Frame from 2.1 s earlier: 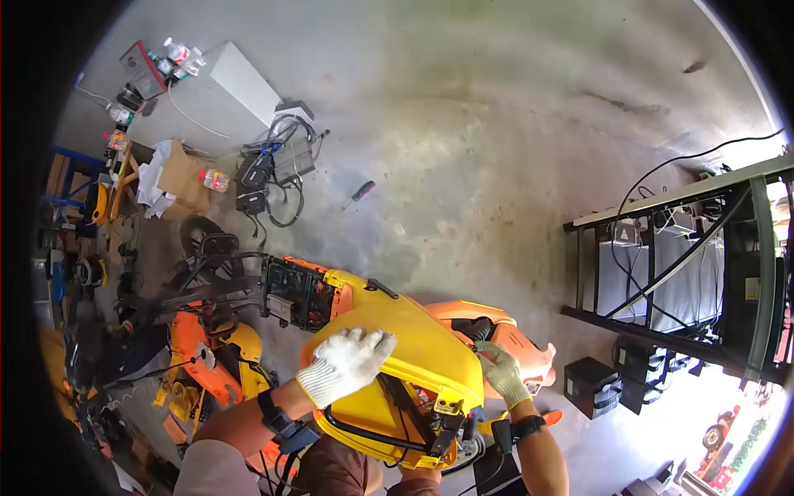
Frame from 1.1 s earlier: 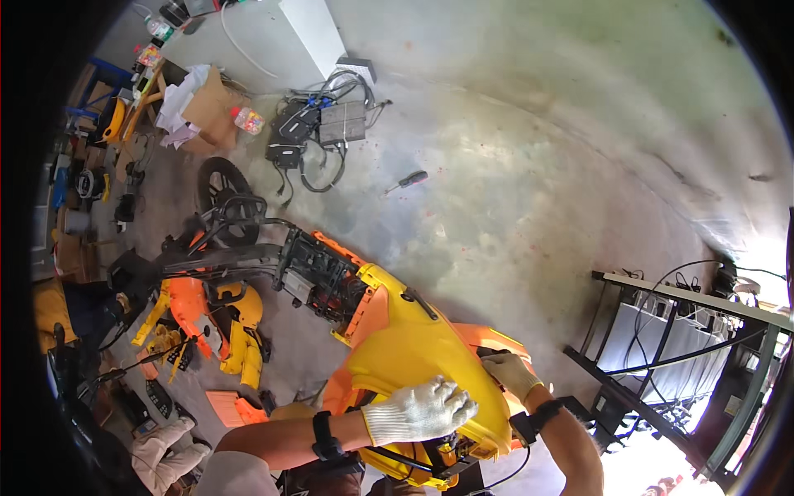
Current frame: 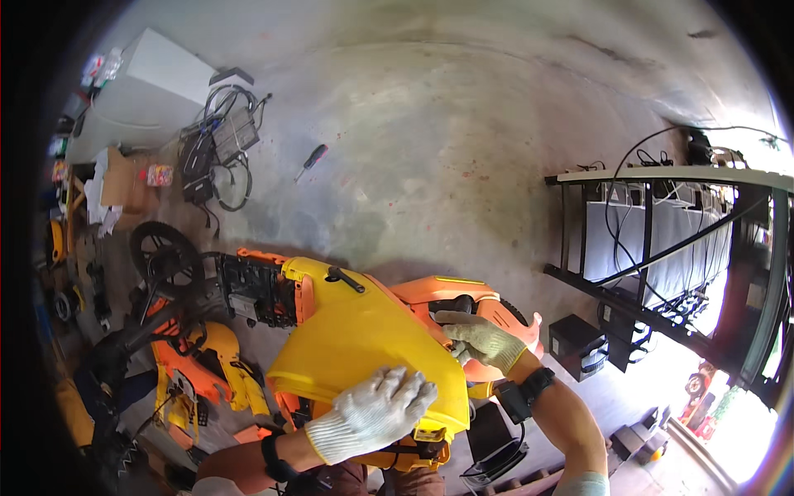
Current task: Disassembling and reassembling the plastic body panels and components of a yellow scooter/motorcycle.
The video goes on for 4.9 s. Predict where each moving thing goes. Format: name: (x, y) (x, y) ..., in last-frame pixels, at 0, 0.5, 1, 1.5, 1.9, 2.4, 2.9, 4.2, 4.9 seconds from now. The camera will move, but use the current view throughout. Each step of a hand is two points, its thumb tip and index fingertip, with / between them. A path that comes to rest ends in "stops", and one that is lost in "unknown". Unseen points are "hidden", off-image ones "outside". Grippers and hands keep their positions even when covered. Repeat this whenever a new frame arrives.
yellow and orange scooter body shell: (370, 360) (372, 360) (363, 372) (375, 395) (370, 417) (369, 413) (361, 412) stops
left hand: (411, 406)/(424, 386) (398, 410)/(419, 391) (392, 410)/(420, 390) (341, 389)/(346, 365) (289, 416)/(266, 374) (309, 418)/(276, 386) (306, 410)/(283, 389) (309, 402)/(284, 364) (310, 400)/(283, 361)
right hand: (450, 326)/(439, 317) (454, 326)/(454, 322) (479, 322)/(480, 313) (419, 454)/(446, 427) (415, 452)/(444, 430) (429, 456)/(443, 433) (451, 442)/(464, 424) outside outside

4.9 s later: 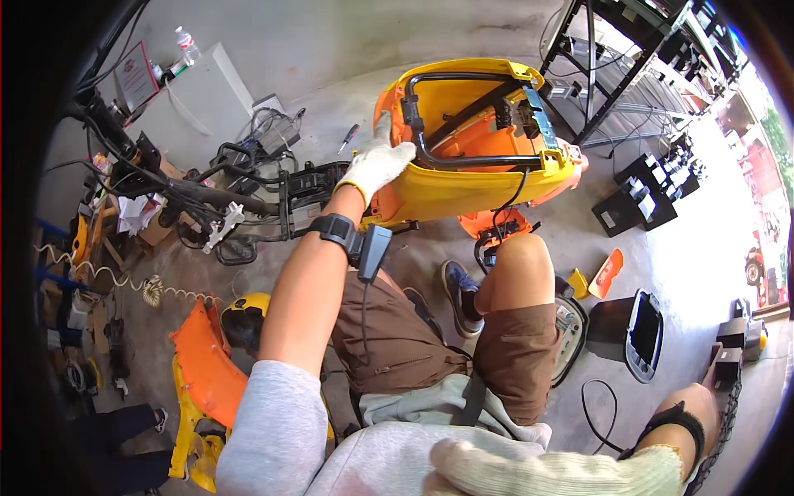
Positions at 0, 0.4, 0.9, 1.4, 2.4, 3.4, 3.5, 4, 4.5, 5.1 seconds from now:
blue cordless drill: (562, 288) (562, 288) (562, 288) (562, 288) (562, 288) (562, 288) (562, 288) (562, 288) (550, 275) (619, 264)
yellow and orange scooter body shell: (465, 145) (469, 142) (471, 134) (466, 126) (457, 160) (436, 141) (436, 141) (420, 140) (415, 153) (456, 138)
left hand: (410, 147)/(381, 113) (414, 146)/(381, 118) (400, 169)/(376, 163) (409, 139)/(386, 126) (392, 258)/(385, 252) (355, 156)/(343, 126) (355, 156)/(344, 125) (338, 159)/(331, 130) (344, 168)/(330, 139) (368, 166)/(368, 117)
right hand: outside/(454, 490) (496, 485)/(470, 470) (496, 215)/(497, 185) (456, 185)/(456, 186) (456, 209)/(449, 194) (596, 276)/(591, 271) (601, 302)/(596, 300) (549, 330)/(549, 332) (554, 284)/(553, 294) (614, 303)/(629, 294)

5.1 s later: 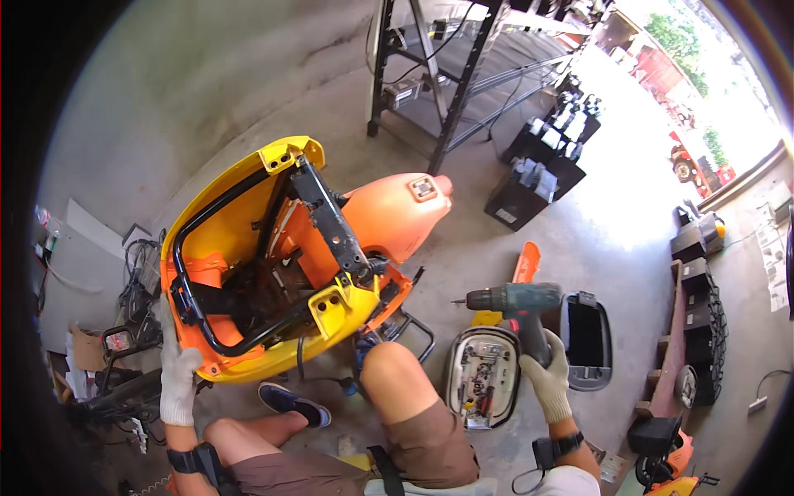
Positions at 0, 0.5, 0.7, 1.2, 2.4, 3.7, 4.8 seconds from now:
blue cordless drill: (521, 305) (509, 458) (492, 461) outside (95, 296) (87, 294) (105, 304)
yellow and orange scooter body shell: (263, 263) (264, 262) (264, 267) (260, 266) (239, 280) stops
left hand: (191, 359)/(169, 298) (197, 342)/(171, 290) (199, 344)/(171, 290) (210, 341)/(174, 291) (192, 338)/(163, 286) stops
right hand: (526, 358)/(545, 332) (471, 416)/(486, 397) (472, 425)/(481, 403) outside/(403, 477) (225, 399)/(227, 380) (224, 394)/(232, 387) (244, 399)/(251, 405)

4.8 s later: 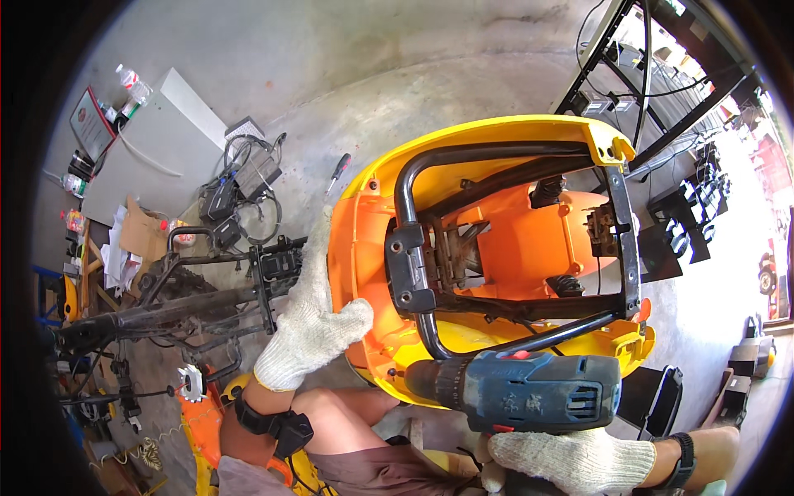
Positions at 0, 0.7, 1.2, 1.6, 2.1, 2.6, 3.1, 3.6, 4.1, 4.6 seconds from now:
blue cordless drill: (526, 393) (529, 395) (533, 394) (609, 399) (692, 427) (592, 432) (561, 395) (555, 394) (570, 402) (566, 420)
yellow and orange scooter body shell: (478, 258) (490, 254) (493, 252) (489, 260) (496, 258) (476, 240) (447, 226) (474, 240) (497, 232) (488, 224)
left hand: (353, 310)/(331, 215) (359, 308)/(332, 213) (362, 307)/(338, 215) (364, 306)/(335, 213) (357, 302)/(331, 210) (327, 287)/(322, 210) (317, 267)/(301, 200) (343, 271)/(321, 209) (360, 217)/(353, 160) (339, 202)/(341, 144)
right hand: (500, 443)/(487, 443) (501, 446)/(489, 444) (508, 448)/(495, 442) (605, 436)/(562, 429) (699, 427)/(685, 414) (587, 435)/(593, 430) (554, 411)/(573, 398) (550, 411)/(562, 401) (577, 404)/(578, 397) (567, 445)/(567, 440)

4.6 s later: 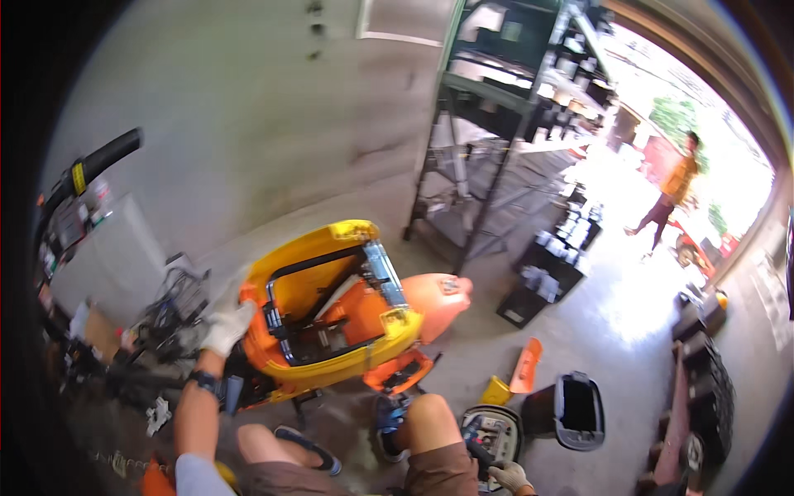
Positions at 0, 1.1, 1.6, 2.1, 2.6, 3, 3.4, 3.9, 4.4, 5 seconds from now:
blue cordless drill: (480, 451) (467, 443) (527, 399) (323, 301) (281, 275) (273, 277) (276, 277) (277, 273) stops
yellow and orange scooter body shell: (325, 305) (305, 311) (322, 308) (316, 307) (311, 314) (311, 313) (312, 311) (313, 311) (313, 313) (322, 307)
left hand: (245, 300)/(244, 269) (227, 309)/(222, 296) (250, 310)/(243, 283) (259, 303)/(246, 292) (258, 311)/(244, 285) stops
right hand: (491, 471)/(493, 468) (465, 451)/(473, 439) (515, 425)/(518, 407) (326, 299)/(308, 316) (275, 269)/(269, 289) (267, 272)/(264, 292) (270, 276)/(268, 295) (270, 271)/(270, 288) (276, 270)/(274, 288) (272, 278)/(275, 297)

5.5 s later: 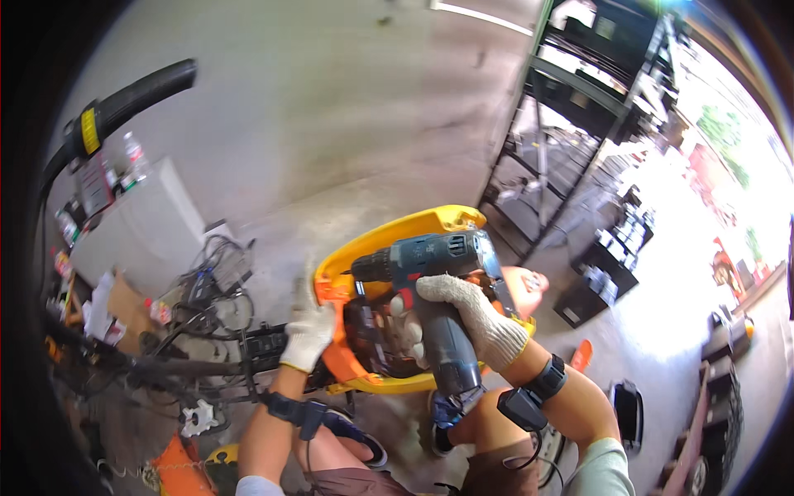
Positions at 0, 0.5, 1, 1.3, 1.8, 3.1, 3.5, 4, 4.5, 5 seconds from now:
blue cordless drill: (431, 275) (631, 432) (531, 444) (524, 442) hidden hidden hidden (538, 443) (538, 443) hidden
yellow and orange scooter body shell: (416, 301) (389, 294) (380, 297) (404, 304) (413, 306) (412, 303) (418, 300) (419, 301) (413, 300) (392, 292)
left hand: (320, 302)/(307, 258) (299, 283)/(291, 251) (292, 291)/(285, 253) (312, 305)/(305, 267) (333, 298)/(315, 270) (345, 295)/(317, 270) (338, 299)/(314, 274) (322, 295)/(306, 270) (318, 291)/(303, 270) (307, 290)/(298, 257)
right hand: (421, 283)/(404, 307) (604, 438)/(594, 430) (516, 462)/(515, 461) (509, 452)/(513, 450) (490, 395)/(483, 390) (337, 278)/(346, 275) (330, 274)/(341, 276) (334, 279)/(335, 273) (333, 274)/(337, 267) (520, 380)/(515, 372)

